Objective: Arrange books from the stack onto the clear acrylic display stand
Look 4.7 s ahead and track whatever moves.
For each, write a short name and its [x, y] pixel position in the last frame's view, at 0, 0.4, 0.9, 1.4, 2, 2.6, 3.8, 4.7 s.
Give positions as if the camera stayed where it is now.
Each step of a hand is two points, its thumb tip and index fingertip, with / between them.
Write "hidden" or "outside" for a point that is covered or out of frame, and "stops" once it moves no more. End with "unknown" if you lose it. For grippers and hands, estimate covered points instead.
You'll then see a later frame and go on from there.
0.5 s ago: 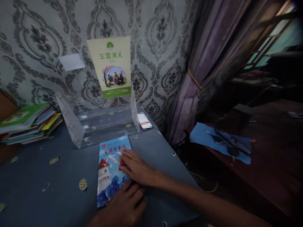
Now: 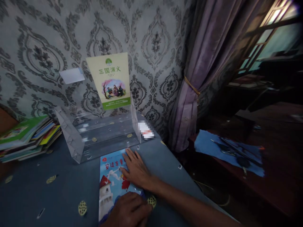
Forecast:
blue fairy tale book: [118, 185] [118, 185] [118, 185] [118, 185] [119, 174] [118, 148] [119, 149] [120, 145]
left hand: [143, 210]/[152, 209] [115, 176]/[119, 169] [109, 173]/[108, 161] [102, 166]/[101, 165] [102, 160]/[104, 161] [104, 141]/[105, 139] [111, 147]/[106, 146] [109, 156]/[108, 155]
right hand: [121, 169]/[122, 155] [123, 173]/[123, 159] [125, 198]/[122, 171] [124, 200]/[122, 171] [132, 171]/[134, 155] [131, 143]/[131, 131] [131, 150]/[133, 137] [134, 139]/[130, 136]

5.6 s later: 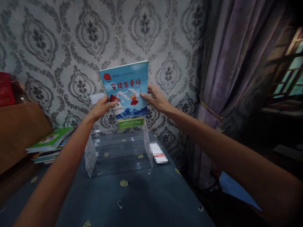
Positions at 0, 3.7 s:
blue fairy tale book: [126, 91] [127, 107]
right hand: [139, 94]/[139, 91] [141, 87]/[139, 95]

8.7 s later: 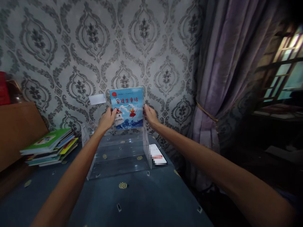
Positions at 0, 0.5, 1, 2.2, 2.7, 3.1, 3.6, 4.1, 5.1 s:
bright green book: [46, 141] [46, 141] [46, 141] [54, 134] [55, 134] [50, 141] [50, 150] [48, 165] [57, 191]
right hand: [144, 103]/[141, 111] [133, 155]/[126, 154] [108, 210]/[98, 210] [111, 207]/[107, 197] unknown

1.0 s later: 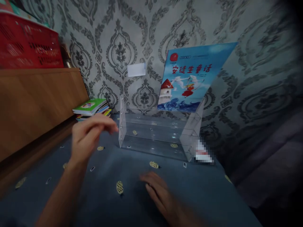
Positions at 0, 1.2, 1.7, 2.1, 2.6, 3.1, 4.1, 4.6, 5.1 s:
bright green book: [90, 105] [95, 101] [96, 101] [92, 107] [93, 115] [92, 127] [97, 147] [99, 158] [111, 178]
left hand: [102, 124]/[112, 121] [90, 108]/[91, 105] [90, 107]/[88, 106] [91, 115]/[95, 108] [95, 122]/[98, 115] [94, 138]/[98, 128] [96, 133]/[95, 131] [96, 140]/[93, 141] [102, 156]/[97, 158]
right hand: [147, 185]/[136, 180] [146, 181]/[140, 170] unknown

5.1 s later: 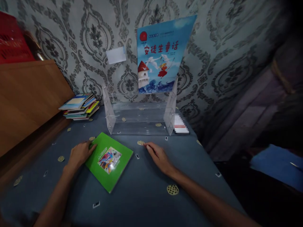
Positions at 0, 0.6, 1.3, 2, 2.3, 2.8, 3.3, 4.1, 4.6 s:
bright green book: [107, 161] [143, 168] [157, 170] [158, 168] [157, 164] [155, 163] stops
left hand: [95, 144]/[91, 147] [120, 155]/[116, 160] [148, 152]/[148, 144] [166, 198]/[172, 170] [169, 190]/[176, 170] [169, 188]/[177, 172] [144, 148]/[146, 141] stops
right hand: [147, 146]/[142, 147] [154, 147]/[151, 147] [165, 152]/[161, 148] [164, 152]/[159, 146] [162, 147]/[158, 142] [164, 147]/[158, 140] [165, 147]/[158, 140] [149, 153]/[146, 143] [150, 153]/[148, 143]

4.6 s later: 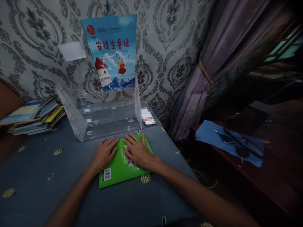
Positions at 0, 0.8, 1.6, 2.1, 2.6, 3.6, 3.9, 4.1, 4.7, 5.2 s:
left hand: [116, 146]/[120, 139] [115, 148]/[118, 140] [106, 143]/[110, 141] [102, 151]/[105, 145] [101, 188]/[106, 175] [103, 172]/[105, 166] [104, 166]/[106, 162] [104, 164]/[106, 159] [104, 152]/[106, 145] [109, 147]/[109, 147]
right hand: [123, 150]/[121, 141] [123, 150]/[121, 141] [105, 190]/[101, 183] [103, 187]/[98, 182] [105, 175]/[98, 174] [104, 164]/[97, 159] [102, 156]/[97, 152] [103, 156]/[96, 152] [111, 154]/[106, 146] [126, 154]/[124, 144]

